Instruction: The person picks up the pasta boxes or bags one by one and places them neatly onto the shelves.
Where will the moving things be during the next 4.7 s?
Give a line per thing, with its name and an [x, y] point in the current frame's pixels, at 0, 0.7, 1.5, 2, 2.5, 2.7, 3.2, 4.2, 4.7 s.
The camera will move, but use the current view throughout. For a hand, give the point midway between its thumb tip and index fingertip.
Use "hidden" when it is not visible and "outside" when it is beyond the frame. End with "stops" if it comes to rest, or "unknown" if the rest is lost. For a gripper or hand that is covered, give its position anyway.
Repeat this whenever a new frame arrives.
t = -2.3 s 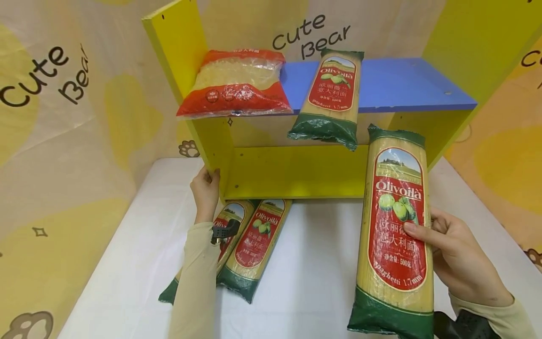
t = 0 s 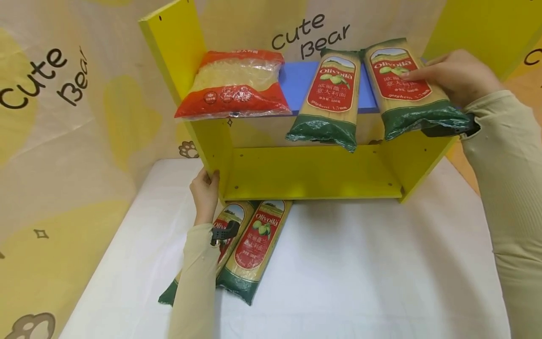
right hand: [406, 76] [421, 77] [457, 112] [404, 162] [340, 194] [315, 209] [289, 230] [273, 234] [267, 229]

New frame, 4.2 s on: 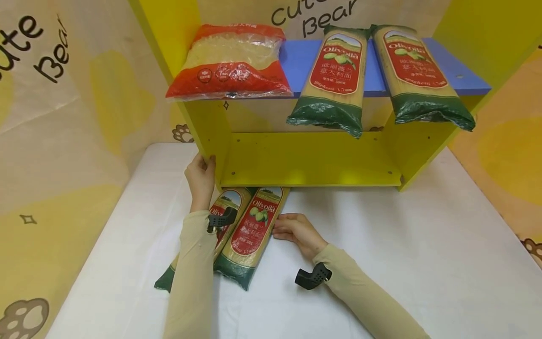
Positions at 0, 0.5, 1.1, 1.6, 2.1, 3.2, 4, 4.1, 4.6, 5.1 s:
green-ended Olivoila spaghetti bag: [251, 229] [251, 228] [251, 228] [255, 229] [268, 243] [283, 246] [295, 191] [294, 187] [292, 175] [292, 173]
right hand: [271, 223] [265, 218] [259, 216] [264, 218] [275, 232] [290, 228] [301, 182] [300, 177] [296, 167] [297, 165]

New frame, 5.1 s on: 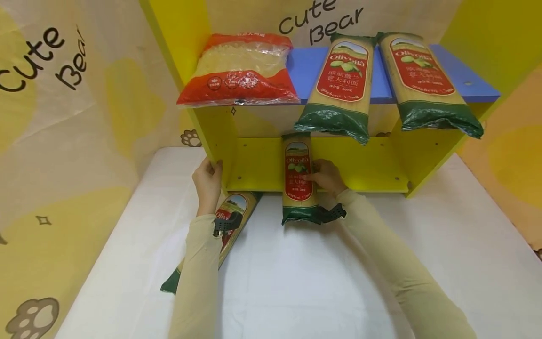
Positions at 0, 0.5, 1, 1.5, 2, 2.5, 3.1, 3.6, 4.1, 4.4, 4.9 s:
right hand: [303, 170] [307, 172] [311, 180] [314, 191] [316, 202] [304, 219] [268, 250] [250, 246] [243, 235] [237, 233] [233, 228]

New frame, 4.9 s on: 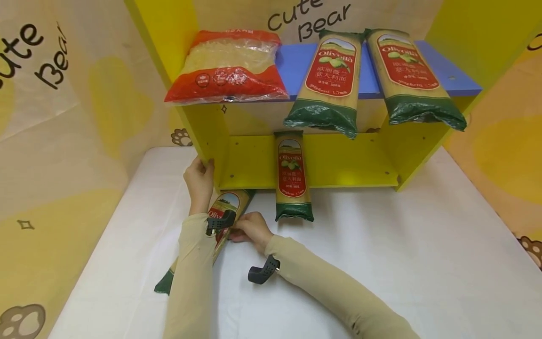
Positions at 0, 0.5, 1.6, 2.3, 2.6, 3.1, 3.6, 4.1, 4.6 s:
green-ended Olivoila spaghetti bag: [207, 236] [210, 237] [230, 259] [238, 269] [245, 269] [269, 261] [300, 234] [329, 203] [338, 187]
right hand: [226, 227] [227, 229] [237, 237] [236, 244] [243, 244] [267, 236] [300, 212] [330, 183] [335, 169]

